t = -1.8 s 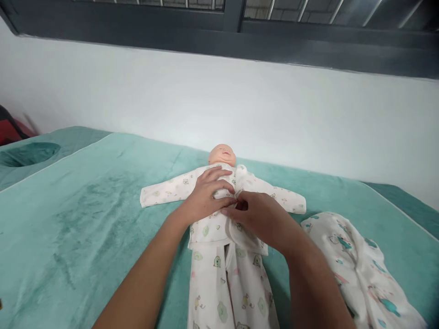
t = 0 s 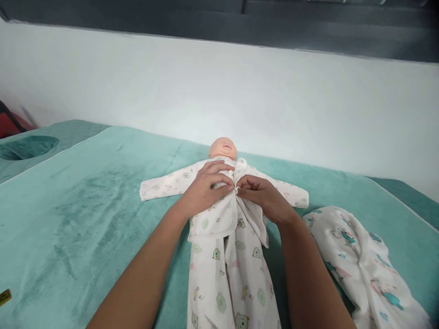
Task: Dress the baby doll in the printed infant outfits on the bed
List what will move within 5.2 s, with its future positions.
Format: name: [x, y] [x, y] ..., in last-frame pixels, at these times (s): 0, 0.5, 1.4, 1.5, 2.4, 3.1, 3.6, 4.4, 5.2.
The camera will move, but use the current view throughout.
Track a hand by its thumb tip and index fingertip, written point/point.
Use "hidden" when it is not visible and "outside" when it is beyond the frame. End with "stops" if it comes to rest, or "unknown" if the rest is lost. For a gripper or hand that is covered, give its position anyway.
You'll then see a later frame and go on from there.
baby doll: [223, 187] [223, 187] [223, 187] [223, 187] [222, 187] [226, 184] [239, 184] [234, 185] [226, 187]
baby top with green bear print: [225, 208] [224, 205] [184, 195] [184, 195] [189, 208] [186, 202] [196, 202] [190, 206] [270, 206]
left hand: [233, 186]/[234, 192] [220, 178]/[215, 184] [156, 168]/[156, 166] [154, 169]/[154, 167] [190, 173]/[192, 170] [176, 171]/[179, 171] [169, 175]/[174, 172] [173, 187]/[174, 171] [258, 192]/[257, 182]
right hand: [237, 189]/[238, 192] [251, 177]/[253, 182] unknown

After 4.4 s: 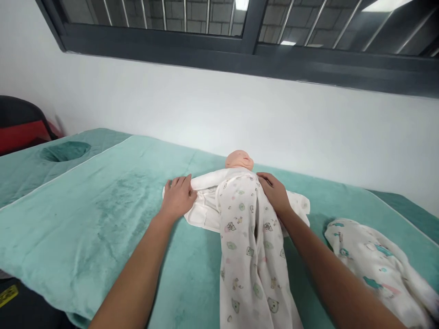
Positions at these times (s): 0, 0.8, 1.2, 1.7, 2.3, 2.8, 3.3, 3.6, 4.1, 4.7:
baby doll: [244, 192] [237, 194] [229, 193] [221, 188] [221, 191] [227, 189] stops
baby top with green bear print: [206, 208] [275, 211] [271, 210] [264, 210] [266, 210] [286, 210] stops
baby pants with green bear print: [252, 251] [252, 251] [252, 251] [252, 251] [252, 251] [252, 251] [242, 250] [240, 243] [235, 240] [235, 253]
left hand: [192, 190]/[192, 177] [265, 198]/[264, 190] [261, 191]/[259, 177] [248, 182]/[248, 173] [250, 187]/[251, 178] [220, 192]/[215, 188] [229, 192]/[216, 181] [223, 183]/[215, 177] [216, 178]/[212, 181] [218, 190]/[208, 195]
right hand: [262, 178]/[258, 173] [283, 192]/[279, 181] [283, 187]/[280, 183] [290, 190]/[284, 185] [297, 185]/[293, 181] [261, 187]/[257, 181] [248, 188]/[247, 182] [248, 182]/[252, 184] [247, 182]/[251, 184] [252, 188]/[256, 192]

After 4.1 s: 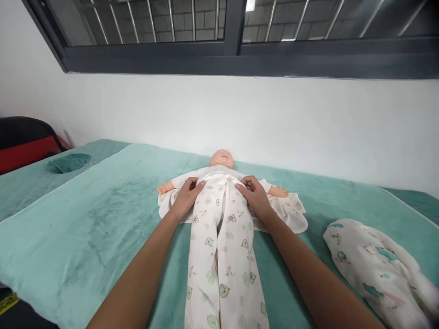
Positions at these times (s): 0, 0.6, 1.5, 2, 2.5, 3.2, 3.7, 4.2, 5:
baby pants with green bear print: [223, 247] [222, 261] [225, 274] [222, 281] [220, 262] [220, 274] [218, 274] [223, 303] [213, 271]
left hand: [204, 181]/[202, 184] [206, 194]/[196, 199] [199, 211]/[192, 217] [200, 240]/[197, 222] [195, 226]/[192, 222] [199, 299]/[197, 269] [192, 306]/[191, 273] outside unknown
right hand: [237, 184]/[242, 186] [241, 190]/[247, 195] [244, 214]/[251, 220] [238, 242]/[246, 235] [238, 226]/[243, 229] [236, 289]/[240, 271] outside/[239, 294] outside unknown

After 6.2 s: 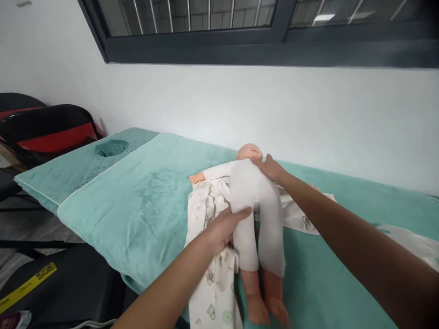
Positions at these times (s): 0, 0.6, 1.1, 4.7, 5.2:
baby doll: [252, 190] [197, 153] [177, 153] [177, 162] [177, 162]
baby top with teal print: [412, 245] hidden hidden [370, 296] [297, 271]
left hand: [254, 208]/[253, 209] [188, 162]/[195, 171] [166, 160]/[171, 170] outside unknown
right hand: [250, 159]/[263, 157] [212, 134]/[211, 139] [191, 141]/[193, 138] [391, 277]/[382, 265] [324, 254]/[314, 247]

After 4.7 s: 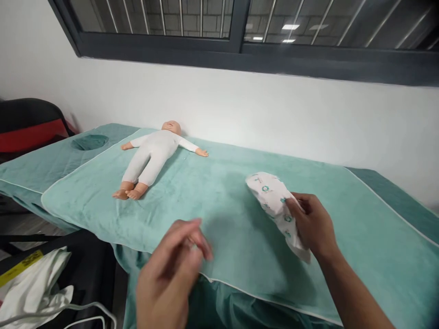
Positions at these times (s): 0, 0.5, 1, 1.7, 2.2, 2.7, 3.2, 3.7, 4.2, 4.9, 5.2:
baby top with teal print: [276, 208] [243, 209] [241, 205] [207, 233] [202, 236] [192, 228] [192, 236] [193, 237] [199, 228] [215, 225] [227, 183]
baby pants with teal print: hidden hidden hidden hidden hidden hidden [224, 194] [281, 220] [385, 267] [370, 265] [370, 265]
right hand: [290, 199]/[291, 198] [263, 198]/[261, 199] [261, 202]/[258, 203] [232, 232]/[226, 214] [220, 210]/[224, 216] [215, 208]/[219, 200] [246, 195]/[247, 196] unknown

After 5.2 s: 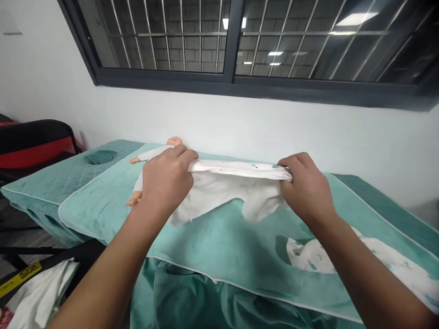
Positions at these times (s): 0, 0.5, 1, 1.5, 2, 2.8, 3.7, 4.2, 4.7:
baby top with teal print: [226, 187] [232, 227] [225, 210] [225, 201] stops
left hand: [181, 172]/[197, 163] [185, 180]/[190, 172] [209, 187]/[212, 185] [215, 185]/[213, 174] [217, 184]/[213, 176] [220, 193]/[222, 188] [187, 200]/[191, 199] [183, 189]/[182, 188] [181, 190]/[181, 189]
right hand: [285, 179]/[274, 170] [288, 192]/[280, 185] [236, 193]/[233, 186] [233, 186]/[237, 175] [231, 185]/[234, 178] [232, 192]/[232, 184] [242, 214]/[242, 218] [274, 194]/[278, 197] [274, 185]/[280, 183]

